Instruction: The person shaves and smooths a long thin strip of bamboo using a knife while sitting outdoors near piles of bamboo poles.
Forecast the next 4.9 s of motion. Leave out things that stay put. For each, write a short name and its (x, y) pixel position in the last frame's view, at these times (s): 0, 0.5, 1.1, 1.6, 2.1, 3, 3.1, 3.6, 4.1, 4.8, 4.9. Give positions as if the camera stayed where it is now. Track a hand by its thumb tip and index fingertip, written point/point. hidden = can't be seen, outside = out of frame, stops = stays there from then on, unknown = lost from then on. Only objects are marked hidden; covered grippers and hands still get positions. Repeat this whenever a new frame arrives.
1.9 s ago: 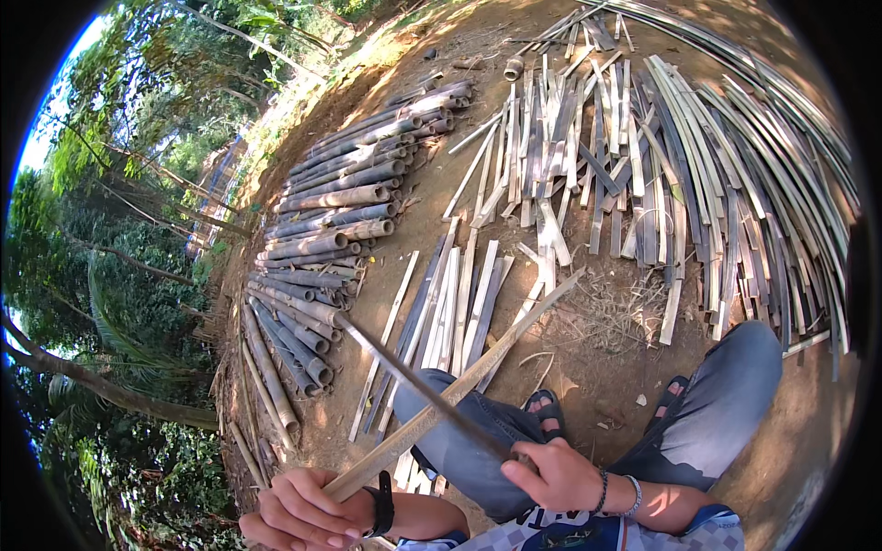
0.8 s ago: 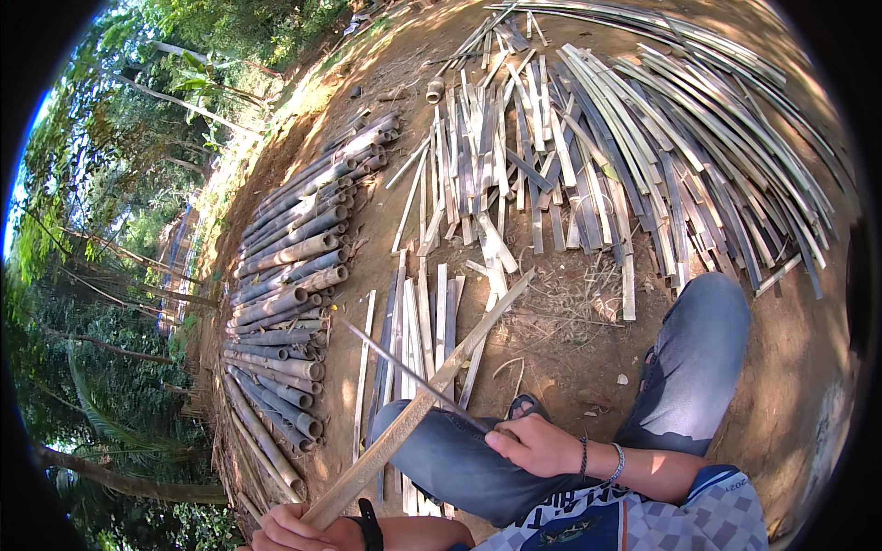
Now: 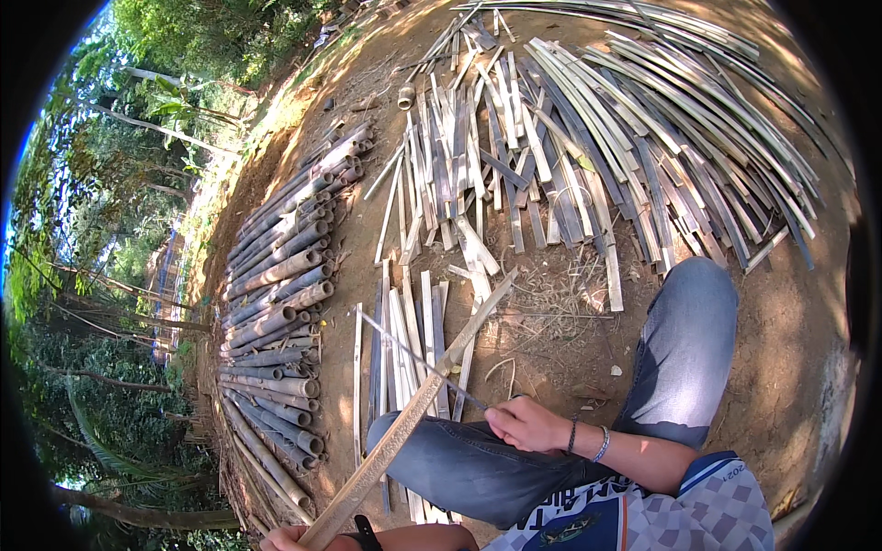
long-bladed knife: (429, 366) (393, 394) (411, 365) (435, 343) (426, 351) (441, 337) (440, 341) (424, 357) (455, 329) (462, 325) (446, 338)
right hand: (487, 416)/(506, 439) (465, 439)/(476, 441) (476, 406)/(496, 417) (484, 390)/(500, 414) (481, 397)/(499, 418) (488, 376)/(507, 397) (485, 388)/(506, 406) (485, 392)/(506, 404) (496, 366)/(512, 391) (497, 361)/(515, 380) (493, 374)/(512, 387)

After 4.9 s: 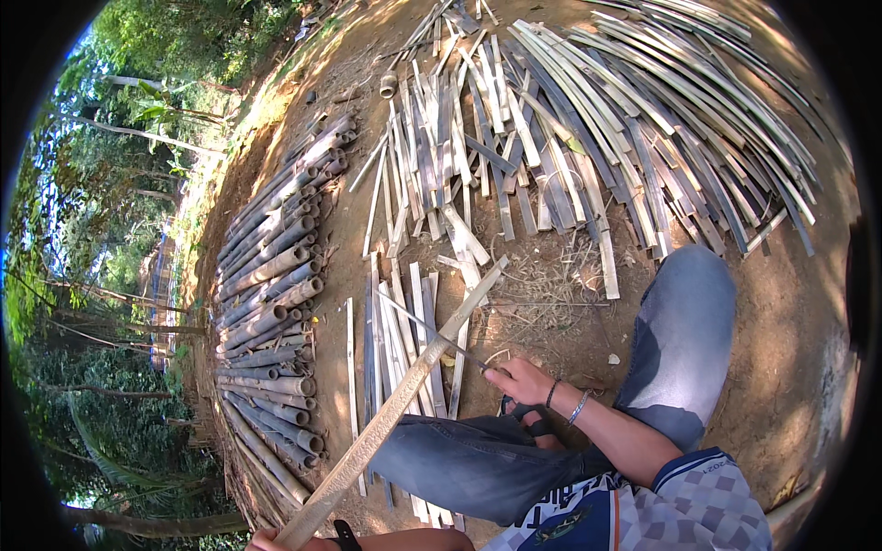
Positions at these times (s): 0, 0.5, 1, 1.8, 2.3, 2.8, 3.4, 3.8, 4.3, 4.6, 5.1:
long thin bamboo strip: (395, 401) (395, 396) (397, 398) (410, 393) (413, 393) (409, 392) (403, 419) (394, 413) (402, 408) stops
long-bladed knife: (437, 335) (453, 313) (482, 305) (483, 301) (467, 303) (472, 298) (493, 324) (486, 322) (465, 325) (510, 299) (477, 321)
right hand: (487, 370)/(507, 383) (494, 349)/(511, 367) (501, 338)/(517, 362) (507, 334)/(528, 360) (502, 333)/(524, 356) (505, 333)/(526, 354) (515, 355)/(534, 377) (510, 350)/(527, 374) (501, 351)/(523, 373) (523, 330)/(539, 361) (506, 351)/(525, 375)

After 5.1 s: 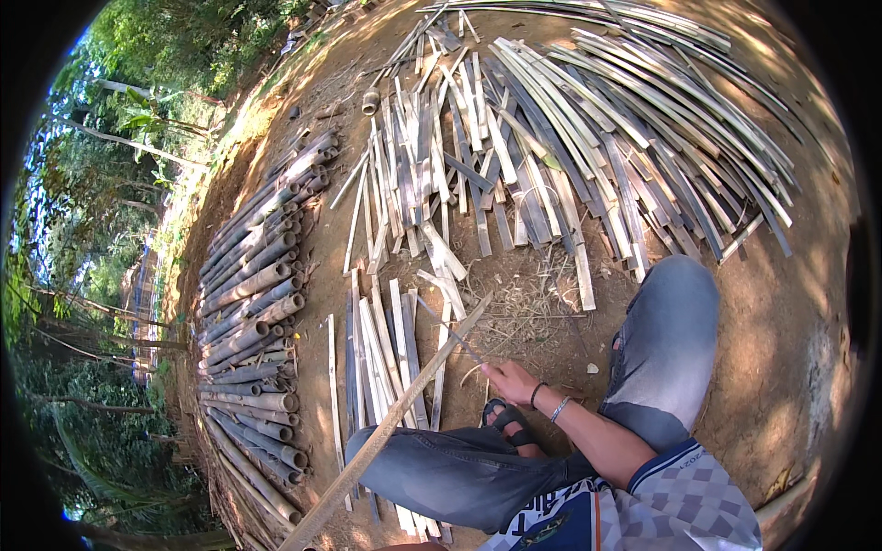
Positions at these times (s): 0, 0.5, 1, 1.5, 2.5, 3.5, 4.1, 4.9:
long thin bamboo strip: (387, 424) (379, 424) (377, 422) (378, 422) (364, 431) (346, 446) (343, 425) (336, 413)
long-bladed knife: (455, 336) (432, 341) (458, 326) (448, 340) (467, 336) (441, 355) (405, 377) (436, 348)
left hand: outside outside outside outside outside outside outside/(175, 526) (150, 519)/(165, 496)
right hand: (484, 365)/(504, 388) (474, 372)/(494, 387) (483, 358)/(504, 378) (478, 371)/(502, 386) (481, 368)/(498, 390) (468, 398)/(481, 421) (450, 410)/(469, 419) (467, 382)/(483, 398)

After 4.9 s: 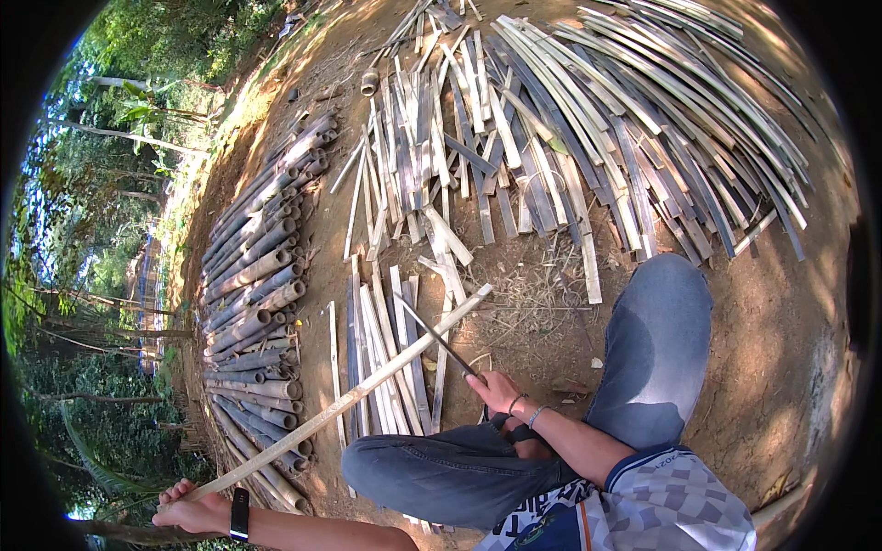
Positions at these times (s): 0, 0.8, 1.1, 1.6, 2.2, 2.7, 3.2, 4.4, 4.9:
long thin bamboo strip: (335, 409) (336, 405) (334, 404) (333, 398) (324, 407) (313, 438) (316, 439) stops
long-bladed knife: (438, 339) (475, 322) (480, 321) (475, 320) (477, 320) (375, 382) (379, 381) (400, 359) (393, 366)
left hand: (156, 522)/(169, 499) (151, 516)/(165, 494) (149, 516)/(161, 492) (140, 510)/(154, 486) (144, 520)/(157, 494) (163, 542)/(173, 514) outside/(179, 523) outside/(179, 533) outside/(181, 538)
right hand: (470, 375)/(486, 390) (486, 362)/(497, 383) (490, 358)/(498, 381) (491, 364)/(502, 381) (487, 367)/(495, 389) (425, 423)/(438, 427) (424, 429)/(441, 432) (436, 407)/(456, 415) (435, 412)/(455, 416)

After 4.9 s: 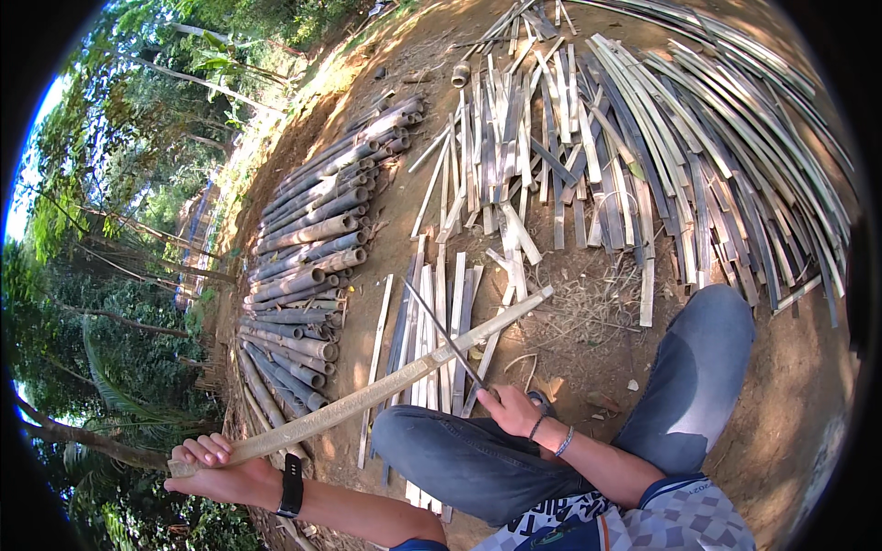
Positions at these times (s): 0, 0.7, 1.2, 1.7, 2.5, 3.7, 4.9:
long thin bamboo strip: (369, 394) (375, 385) (367, 401) (343, 422) (380, 412) (438, 305) (436, 342)
long-bladed knife: (449, 342) (517, 333) (454, 340) (435, 356) (436, 349) (515, 279) (522, 315)
left hand: (170, 486)/(193, 459) (168, 475)/(194, 449) (172, 493)/(199, 472) (174, 509)/(200, 484) (179, 538)/(205, 511) (66, 410)/(115, 414) (136, 504)/(176, 501)
right hand: (480, 393)/(495, 402) (521, 360)/(522, 387) (481, 392)/(493, 404) (476, 417)/(492, 435) (493, 406)/(507, 424) (537, 335)/(536, 375) (529, 342)/(534, 373)

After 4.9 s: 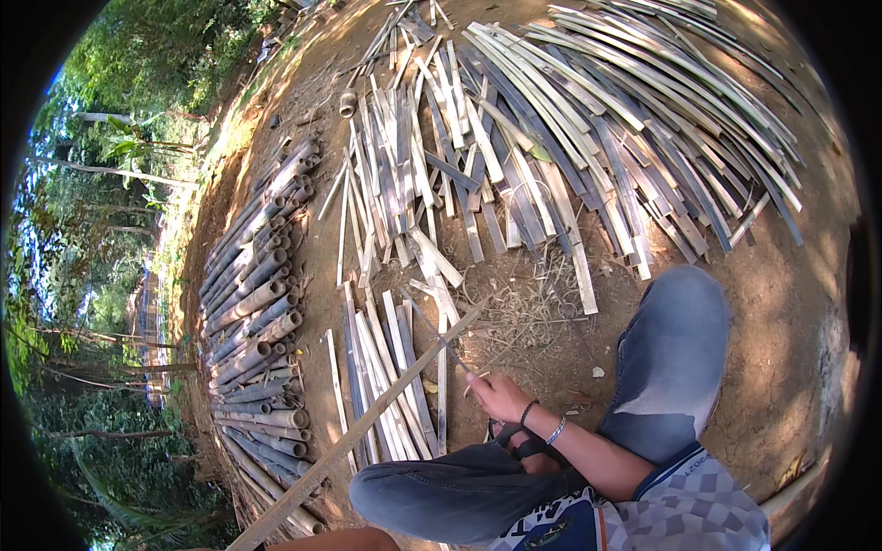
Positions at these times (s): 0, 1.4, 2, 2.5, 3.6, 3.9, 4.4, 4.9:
long thin bamboo strip: (358, 428) (351, 416) (349, 417) (351, 417) (331, 441) (334, 440) (337, 433) (336, 424)
long-bladed knife: (453, 351) (460, 347) (480, 336) (473, 333) (361, 432) (443, 355) (443, 357) (428, 362)
right hand: (468, 377)/(486, 403) (478, 372)/(495, 399) (486, 366)/(498, 394) (487, 365)/(502, 395) (424, 457)/(443, 455) (458, 400)/(474, 424) (463, 398)/(476, 420) (462, 396)/(481, 414)

